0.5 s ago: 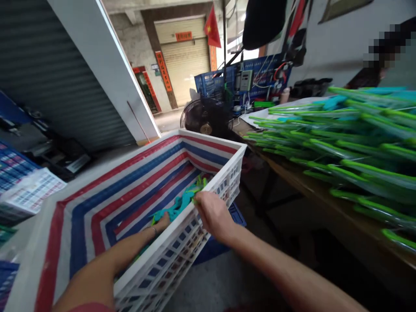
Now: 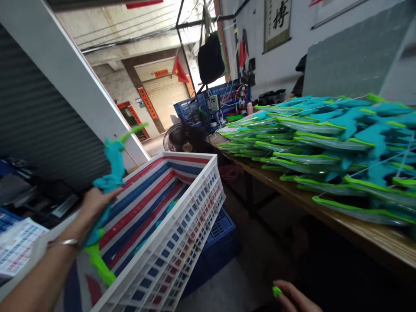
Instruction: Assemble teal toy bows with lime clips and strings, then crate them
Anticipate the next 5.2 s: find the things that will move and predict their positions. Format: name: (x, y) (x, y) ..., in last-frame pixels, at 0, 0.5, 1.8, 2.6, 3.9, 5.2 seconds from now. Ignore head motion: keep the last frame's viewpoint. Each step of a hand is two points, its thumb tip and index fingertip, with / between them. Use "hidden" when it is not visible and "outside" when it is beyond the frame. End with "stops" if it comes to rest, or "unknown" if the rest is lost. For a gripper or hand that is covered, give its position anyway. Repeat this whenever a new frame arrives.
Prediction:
teal toy bow with lime limbs: (104, 192) (316, 230) outside outside outside outside
lime plastic clip: (214, 259) outside outside outside hidden hidden
left hand: (121, 186)/(116, 193) (290, 233)/(310, 213) outside outside outside outside

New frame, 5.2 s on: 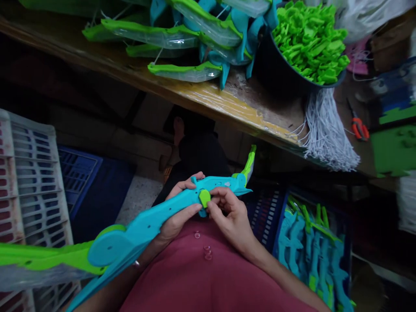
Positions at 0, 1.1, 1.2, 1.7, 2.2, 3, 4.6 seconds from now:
teal toy bow with lime limbs: (197, 195) (194, 193) (196, 192) (196, 193) (191, 199) (188, 196) (194, 209)
lime plastic clip: hidden hidden hidden hidden hidden (187, 203) (193, 214)
lime plastic clip: (205, 198) (201, 198) (203, 197) (201, 198) (195, 204) (193, 189) hidden
left hand: (202, 204)/(195, 189) (202, 195)/(191, 179) (202, 196)/(192, 182) (204, 203)/(203, 195) (202, 207)/(198, 204) (181, 188)/(186, 188) (193, 198)/(201, 197)
right hand: (209, 202)/(209, 196) (202, 204)/(203, 195) (203, 201)/(199, 182) (204, 203)/(194, 184) (197, 209)/(193, 193) (290, 133)/(286, 127) (205, 156)/(201, 164)

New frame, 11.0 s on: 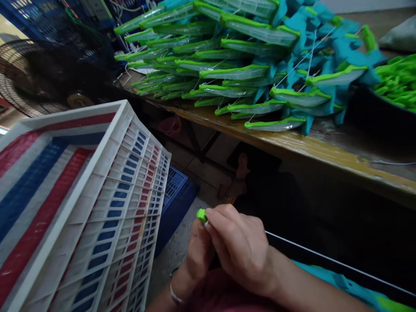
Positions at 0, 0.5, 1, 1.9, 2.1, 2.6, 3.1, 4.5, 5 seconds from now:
teal toy bow with lime limbs: (312, 277) (306, 270) (300, 262) (309, 263) (321, 261) (318, 261) (314, 262) (371, 297) outside
white bow string: (312, 252) (350, 239) (318, 222) (320, 225) (328, 228) (322, 226) (317, 227) (363, 248) outside
right hand: (210, 229)/(202, 217) (250, 175)/(242, 183) (232, 200)/(228, 206) (223, 200)/(222, 209) (226, 203)/(221, 210) (224, 199)/(225, 206) (226, 206)/(226, 213) (262, 224)/(262, 235) (308, 238)/(301, 250)

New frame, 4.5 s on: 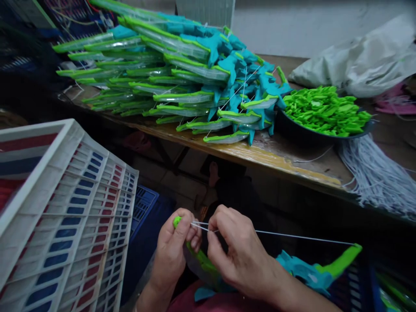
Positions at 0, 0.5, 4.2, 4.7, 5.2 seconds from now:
teal toy bow with lime limbs: (283, 270) outside hidden hidden hidden
white bow string: (276, 233) (320, 261) hidden hidden hidden
left hand: (190, 213)/(188, 233) (206, 223)/(204, 241) unknown
right hand: (212, 233)/(213, 243) (241, 236)/(240, 247) unknown

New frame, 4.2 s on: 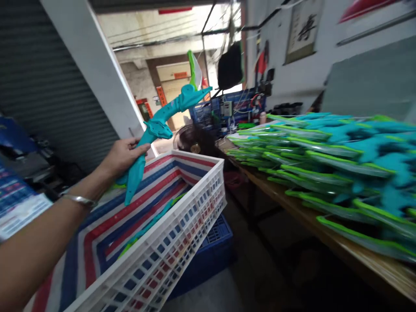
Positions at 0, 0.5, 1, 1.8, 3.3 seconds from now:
teal toy bow with lime limbs: (156, 130) hidden hidden (347, 305) (345, 307)

